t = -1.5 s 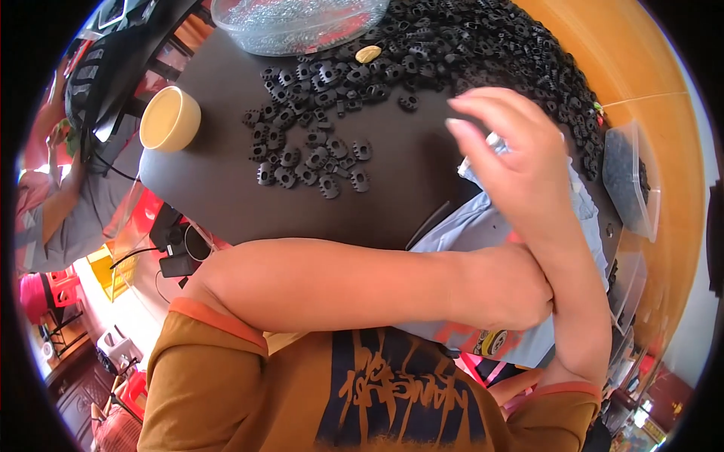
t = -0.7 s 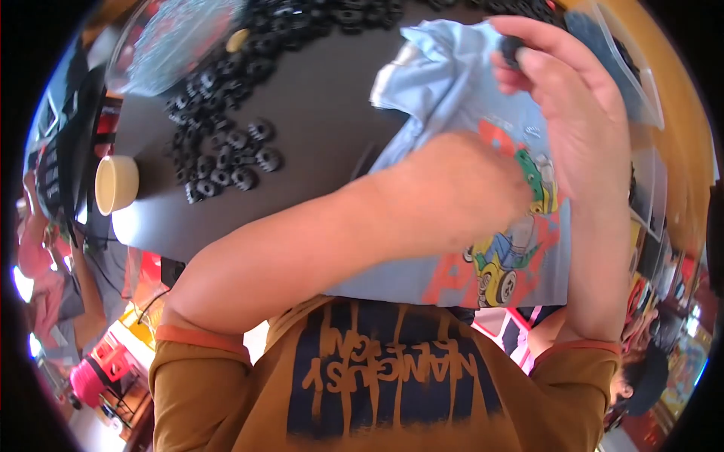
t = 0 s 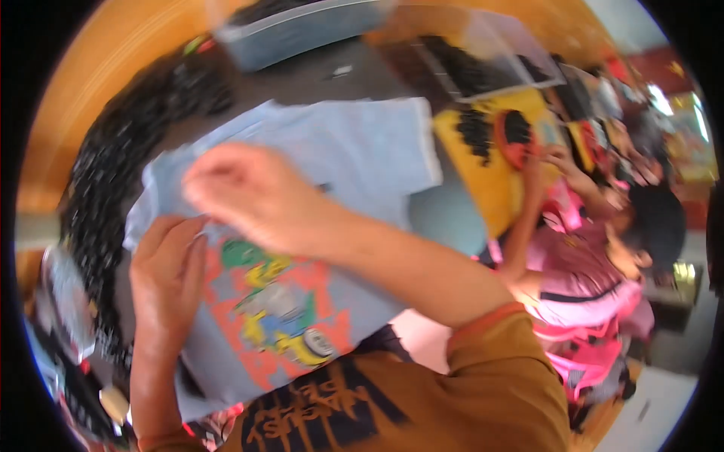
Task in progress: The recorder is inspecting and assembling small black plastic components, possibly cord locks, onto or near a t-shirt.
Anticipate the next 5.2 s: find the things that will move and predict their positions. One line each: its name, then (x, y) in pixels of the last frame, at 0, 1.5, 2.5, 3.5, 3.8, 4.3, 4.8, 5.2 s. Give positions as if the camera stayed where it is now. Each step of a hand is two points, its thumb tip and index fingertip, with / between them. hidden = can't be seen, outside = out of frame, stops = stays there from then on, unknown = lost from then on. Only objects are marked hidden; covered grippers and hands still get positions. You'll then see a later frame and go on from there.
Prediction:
small black plastic component: hidden hidden hidden hidden (157, 305) (174, 299) (182, 281) (180, 272)
small metal spring: hidden hidden hidden hidden (146, 301) (163, 300) hidden hidden
left hand: (196, 247)/(197, 231) (172, 228)/(160, 208) (145, 295)/(154, 290) (133, 307)/(141, 302) (136, 309)/(146, 290) (158, 304)/(151, 289) (182, 308)/(157, 284) (205, 314)/(175, 282)
right hand: (191, 193)/(192, 196) (182, 233)/(189, 221) (159, 311)/(174, 310) (159, 306)/(156, 290) (171, 309)/(163, 282) (197, 307)/(176, 282) (203, 282)/(184, 266) (206, 253)/(195, 232)

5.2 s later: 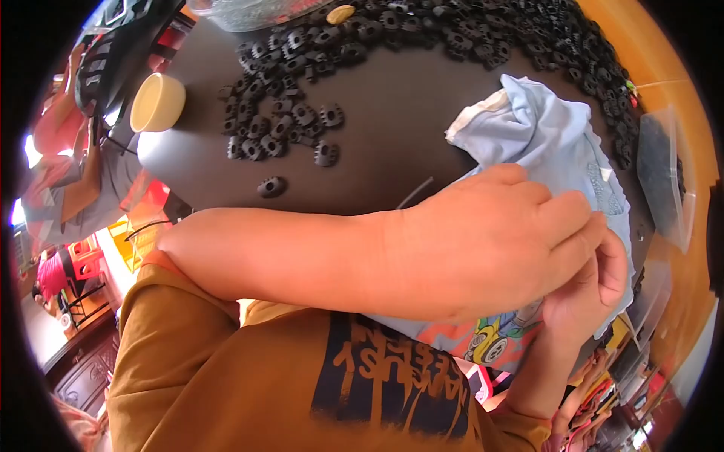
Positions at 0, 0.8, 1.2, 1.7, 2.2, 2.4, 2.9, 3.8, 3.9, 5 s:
small black plastic component: (577, 241) (588, 230) (581, 222) (574, 240) (572, 255) (570, 252) (560, 255) (509, 182) (509, 179) hidden
small black plastic component: hidden hidden hidden (358, 116) (580, 242) (577, 244) (552, 245) (508, 192) (507, 190) hidden
small metal spring: hidden (590, 227) (582, 220) (574, 237) (573, 253) hidden hidden hidden hidden hidden
left hand: (529, 270)/(569, 238) (286, 171)/(288, 144) (315, 144)/(322, 123) (335, 125)/(353, 107) (559, 247)/(588, 237) (553, 244)/(578, 234) (546, 246)/(564, 229) (455, 186)/(505, 141) (452, 182)/(500, 139) (522, 283)/(565, 276)
right hand: (579, 249)/(586, 225) (584, 242)/(585, 212) (577, 237)/(582, 207) (563, 262)/(575, 226) (564, 281)/(571, 240) (560, 276)/(569, 239) (544, 273)/(551, 241) (543, 242)/(525, 223) (544, 241)/(525, 223) (541, 297)/(543, 279)

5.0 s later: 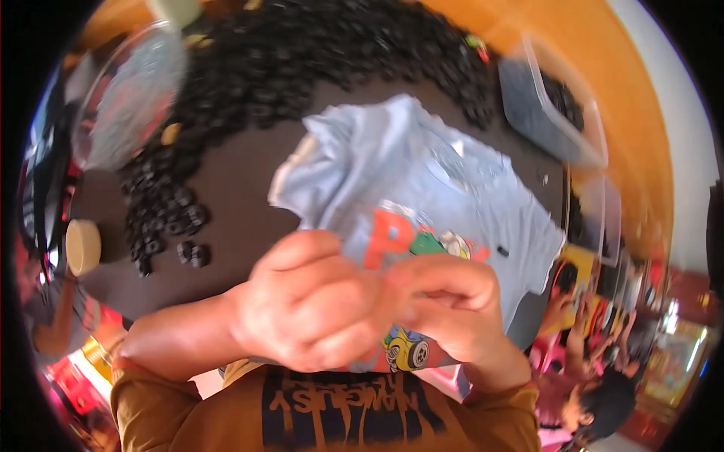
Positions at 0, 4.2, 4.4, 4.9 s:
small black plastic component: hidden hidden (541, 374) (509, 375)
small black plastic component: hidden hidden (542, 368) (504, 370)
left hand: (375, 301)/(381, 291) (403, 407)/(429, 398) (438, 364)/(457, 353) (439, 341)/(447, 335)

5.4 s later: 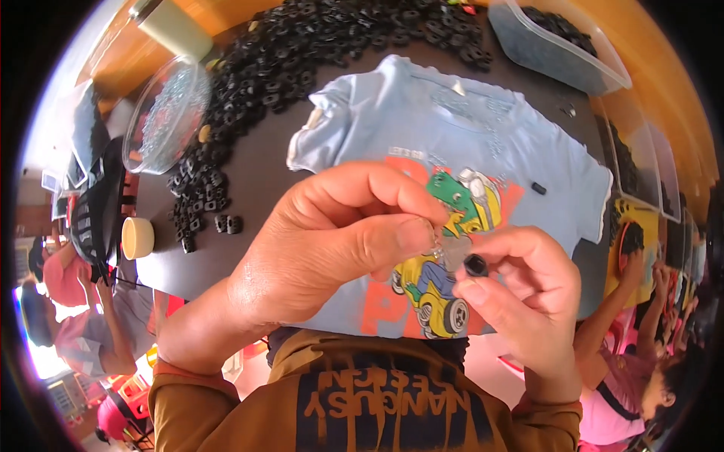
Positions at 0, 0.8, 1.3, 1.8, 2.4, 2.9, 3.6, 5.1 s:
small black plastic component: (476, 268) (428, 212) (401, 184) (391, 190) (384, 194) (385, 196) (383, 204) (377, 209)
small black plastic component: (474, 263) (428, 208) (402, 180) (392, 186) (385, 190) (384, 193) (382, 201) (371, 207)
small black plastic component: hidden hidden hidden hidden hidden hidden (337, 175) (364, 200)
small metal spring: (438, 240) (414, 197) (404, 178) (392, 186) (385, 190) (384, 193) (384, 200) hidden
left hand: (418, 227)/(430, 212) (348, 229)/(366, 188) (272, 129)/(279, 113) (272, 125)/(275, 117) (275, 123)/(280, 109) (287, 131)/(290, 114) (321, 197)/(333, 160) (348, 210)/(360, 192)
right hand: (464, 294)/(476, 254) (382, 231)/(381, 204) (400, 200)/(393, 178) (391, 204)/(385, 180) (383, 212)/(375, 187) (385, 215)/(377, 190) (379, 223)/(377, 202) (375, 236)/(371, 207)

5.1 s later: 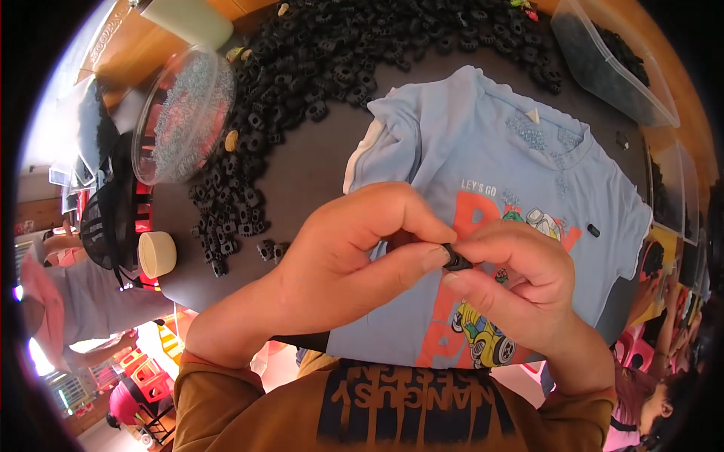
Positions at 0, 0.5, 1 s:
small black plastic component: (455, 259) (472, 257) hidden
small black plastic component: (448, 252) (476, 254) hidden
left hand: (429, 261)/(445, 243) (454, 284)/(471, 232) (466, 280)/(472, 242)
right hand: (453, 287)/(455, 259) (473, 280)/(468, 256) (514, 237)/(515, 235)

